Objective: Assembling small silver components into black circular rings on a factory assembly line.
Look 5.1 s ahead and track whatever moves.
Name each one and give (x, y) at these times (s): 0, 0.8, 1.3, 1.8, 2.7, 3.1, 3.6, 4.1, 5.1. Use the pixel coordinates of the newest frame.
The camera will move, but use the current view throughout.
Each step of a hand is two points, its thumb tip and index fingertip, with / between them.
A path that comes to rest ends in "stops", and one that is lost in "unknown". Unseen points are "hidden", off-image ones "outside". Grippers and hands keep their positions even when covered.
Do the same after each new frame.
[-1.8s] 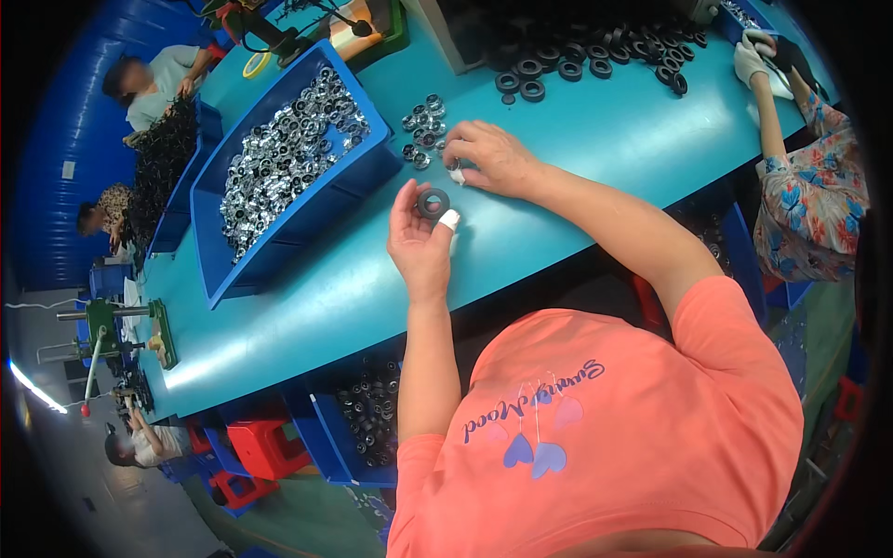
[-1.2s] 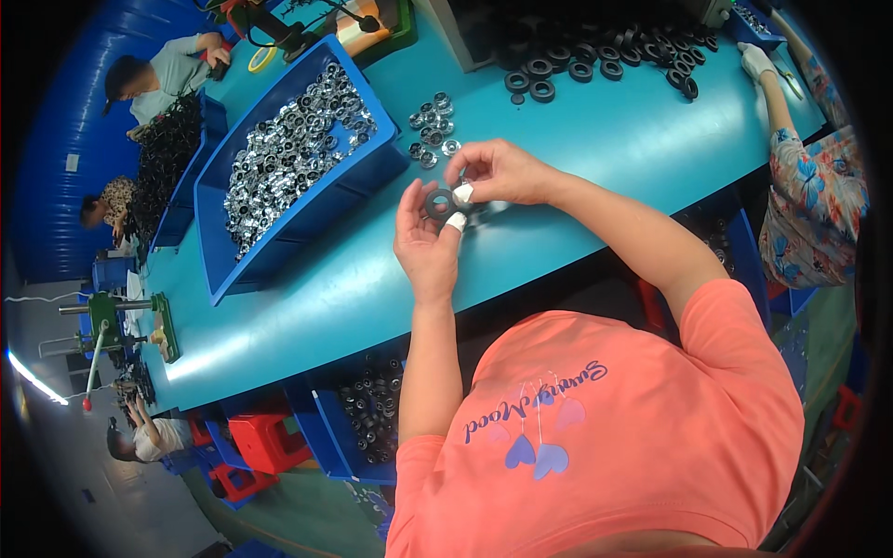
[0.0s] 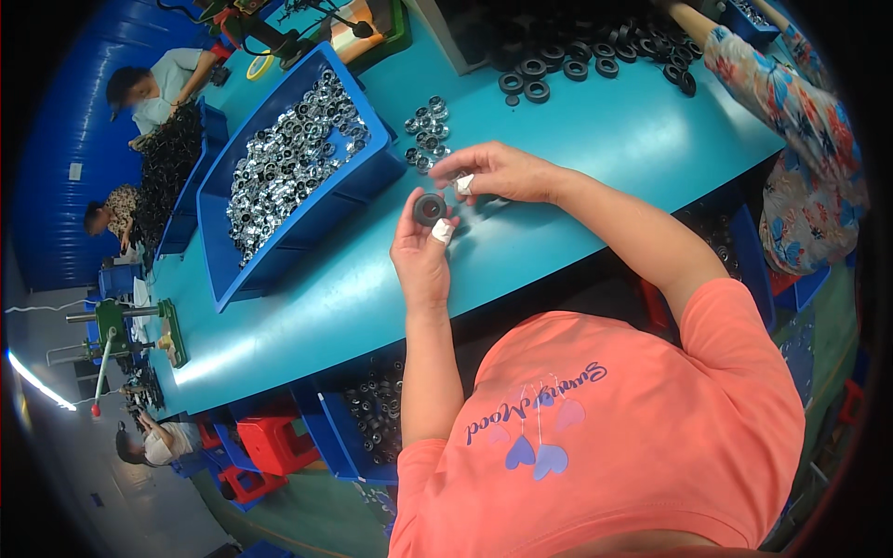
black rubber ring: (430, 209) (442, 206) (444, 204) (434, 207) (428, 220) (430, 214) (430, 209) (429, 210) (400, 276)
small silver metal insert: (453, 193) (454, 206) (455, 203) (448, 199) (432, 220) (433, 216) (433, 211) (431, 211) (400, 276)
left hand: (448, 221)/(422, 191) (456, 216)/(451, 209) (443, 217)/(448, 209) (430, 216)/(433, 206) (429, 216)/(424, 202) (427, 210)/(421, 191) (436, 210)/(424, 189) (435, 211)/(422, 189) (421, 280)/(393, 249)
right hand: (459, 193)/(438, 182) (461, 210)/(450, 205) (462, 213)/(458, 211) (458, 216)/(441, 196) (457, 232)/(437, 216) (453, 226)/(434, 213) (458, 212)/(436, 203) (459, 210)/(434, 202) (466, 179)/(458, 166)

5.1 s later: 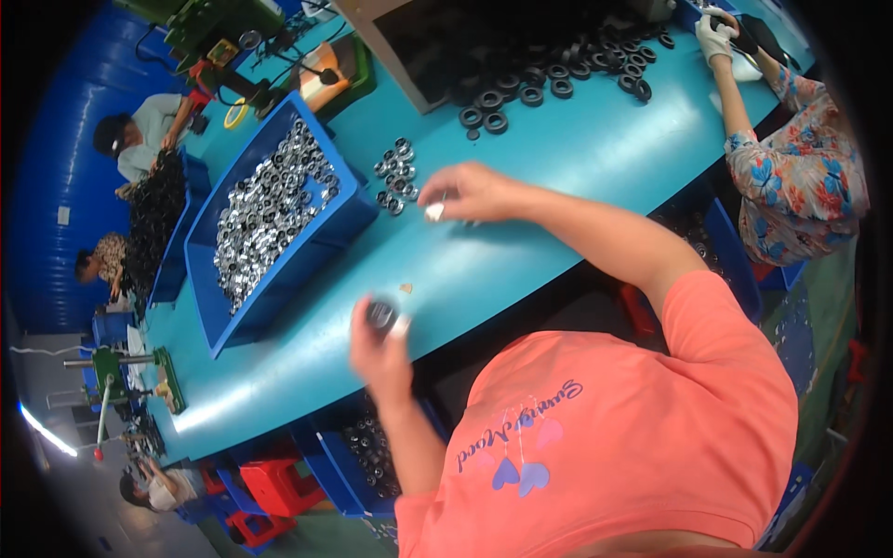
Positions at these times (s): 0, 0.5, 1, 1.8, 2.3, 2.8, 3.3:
black rubber ring: hidden hidden (416, 234) (409, 249) (398, 254) stops
small silver metal insert: (410, 193) (410, 193) (412, 193) (414, 193) (415, 190) (405, 215) (424, 214)
left hand: (401, 317)/(372, 290) (366, 423)/(341, 408) (387, 231)/(399, 201) (383, 254)/(400, 224) (367, 258)/(397, 245) (365, 257)/(396, 243) (375, 259)/(391, 240)
right hand: (434, 218)/(426, 205) (458, 108)/(472, 86) (430, 247)/(407, 220) (426, 203)/(412, 189) (415, 199)/(413, 184) (402, 215)/(397, 219) (425, 201)/(411, 214)

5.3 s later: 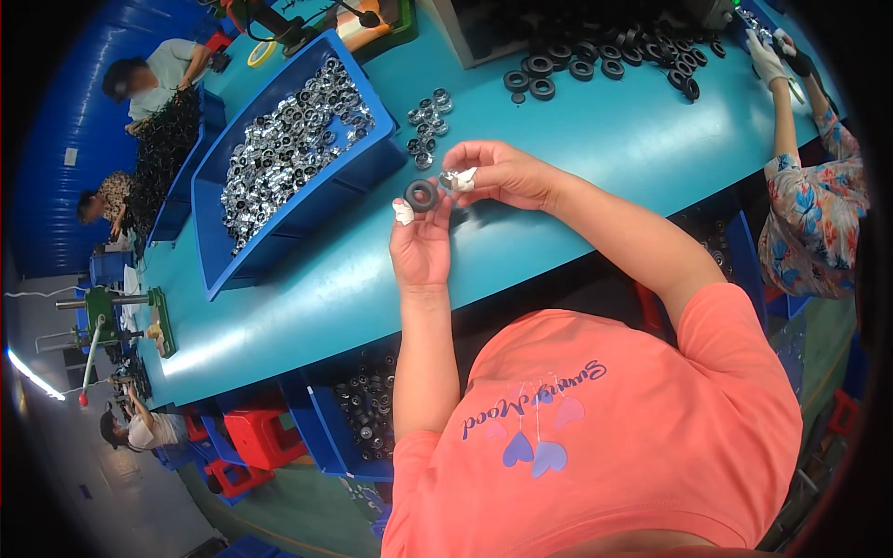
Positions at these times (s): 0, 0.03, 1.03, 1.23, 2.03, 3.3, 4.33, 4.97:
small silver metal insert: (449, 181) (449, 181) (447, 180) (448, 179) (446, 190) (439, 203) hidden hidden
black rubber ring: (516, 81) (516, 81) (516, 81) (516, 81) (516, 81) (516, 81) (523, 80) (442, 192)
left hand: (395, 205)/(416, 188) (396, 205)/(415, 189) (411, 209)/(411, 185) (410, 208)/(410, 185) (429, 198)/(428, 180) (431, 200)/(429, 181) (375, 381)/(353, 364) (406, 194)/(429, 165)
right hand: (459, 183)/(445, 170) (459, 185)/(444, 171) (459, 186)/(444, 171) (459, 185)/(444, 168) (457, 201)/(447, 182) (451, 207)/(435, 197) (509, 110)/(507, 82) (459, 207)/(435, 176)

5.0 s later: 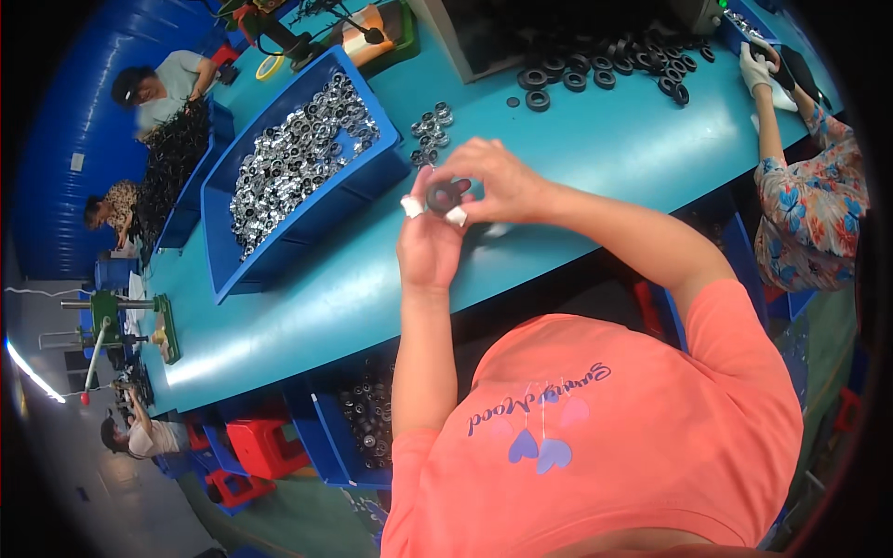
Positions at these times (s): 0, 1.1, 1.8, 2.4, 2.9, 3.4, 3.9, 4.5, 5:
black rubber ring: (442, 197) (430, 212) (422, 215) (422, 209) (424, 205) (425, 206) (422, 208) (432, 203) (434, 203)
small silver metal insert: hidden (467, 127) (464, 117) (438, 190) (439, 200) (442, 197) (455, 156) hidden hidden
left hand: (409, 201)/(431, 174) (402, 215)/(422, 203) (395, 216)/(422, 206) (400, 213)/(414, 193) (407, 211)/(415, 192) (404, 211)/(418, 191) (398, 215)/(417, 200) (428, 209)/(430, 205) (431, 210)/(435, 204)
right hand: (459, 213)/(436, 184) (459, 138)/(455, 128) (465, 124)/(456, 108) (450, 202)/(429, 181) (446, 211)/(436, 194) (446, 212)/(434, 195) (458, 162)/(447, 155) (451, 222)/(444, 209) (446, 223)/(446, 208)

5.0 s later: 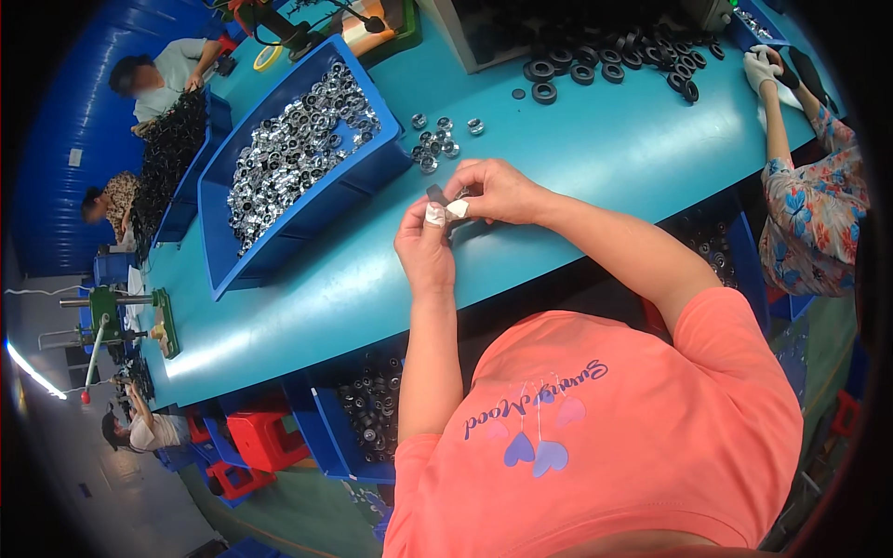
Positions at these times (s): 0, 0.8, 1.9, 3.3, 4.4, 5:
small silver metal insert: hidden (446, 193) (435, 207) (431, 209) hidden hidden
left hand: (433, 205)/(437, 199) (424, 204)/(421, 192) (435, 205)/(432, 190) (429, 207)/(425, 189) (454, 215)/(438, 183) (465, 210)/(442, 184)
right hand: (449, 219)/(449, 203) (461, 196)/(436, 178) (456, 208)/(439, 189) (448, 213)/(432, 200) (455, 201)/(450, 195) (453, 195)/(448, 196)

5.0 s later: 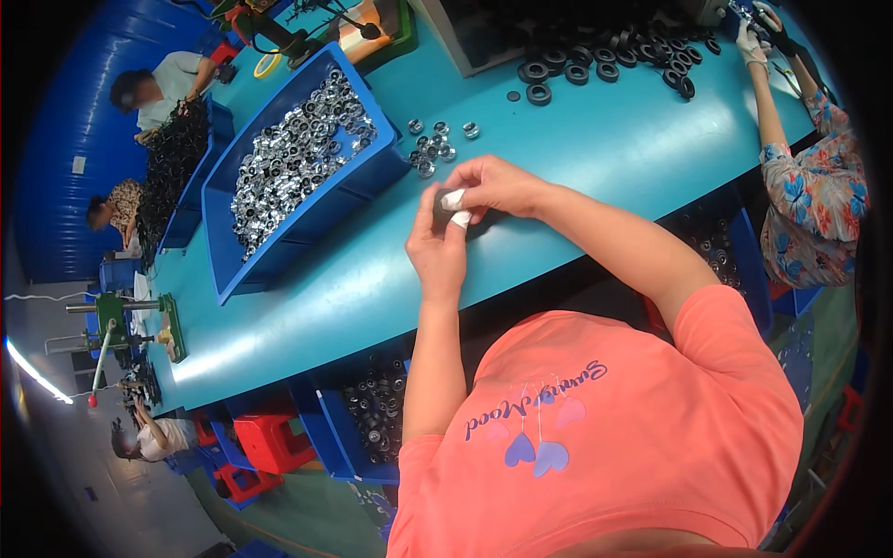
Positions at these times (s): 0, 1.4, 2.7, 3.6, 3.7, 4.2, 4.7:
black rubber ring: (539, 93) (539, 93) (507, 83) (500, 137) stops
black rubber ring: (533, 73) (533, 73) (501, 60) (503, 109) (489, 113) (439, 192) (437, 193)
left hand: (463, 212)/(440, 187) (443, 215)/(426, 194) (472, 192)/(474, 183) (469, 192)/(468, 178) (468, 192)/(458, 170) (468, 192)/(435, 173) (455, 189)/(436, 170)
right hand: (451, 198)/(446, 199) (447, 187)/(441, 193) (514, 104)/(508, 70) (507, 110)/(496, 95) (494, 119)/(484, 100) (463, 146)/(452, 129) (472, 147)/(466, 140)

